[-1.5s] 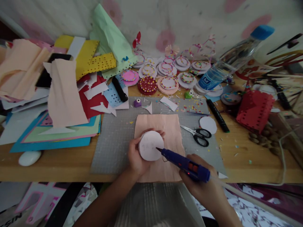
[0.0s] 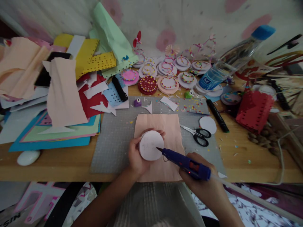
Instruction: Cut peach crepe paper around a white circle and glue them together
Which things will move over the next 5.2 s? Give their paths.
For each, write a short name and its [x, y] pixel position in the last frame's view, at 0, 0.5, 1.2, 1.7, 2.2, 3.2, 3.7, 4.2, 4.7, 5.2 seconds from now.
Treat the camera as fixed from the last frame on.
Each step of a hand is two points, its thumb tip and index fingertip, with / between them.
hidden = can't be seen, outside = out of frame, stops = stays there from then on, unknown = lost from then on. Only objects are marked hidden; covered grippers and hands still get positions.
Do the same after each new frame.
blue hot glue gun: [186, 164] [184, 161] [184, 157] [185, 158] [185, 161] [176, 171] [175, 172] [177, 171] [179, 171] [178, 169]
right hand: [183, 167]/[187, 172] [182, 164]/[185, 169] [182, 161]/[186, 166] [184, 162]/[188, 167] [184, 163]/[189, 169] [177, 173]/[184, 178] [177, 173]/[184, 178] [179, 172]/[186, 178] [181, 171]/[188, 178] [178, 169]/[186, 176]

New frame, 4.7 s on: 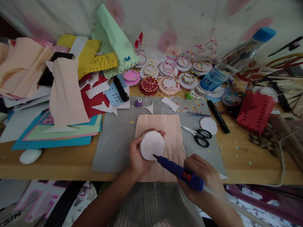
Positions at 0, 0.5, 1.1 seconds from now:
blue hot glue gun: [180, 172] [179, 169] [195, 148]
right hand: [181, 171]/[188, 178] [178, 169]/[187, 176] [187, 154]/[187, 157]

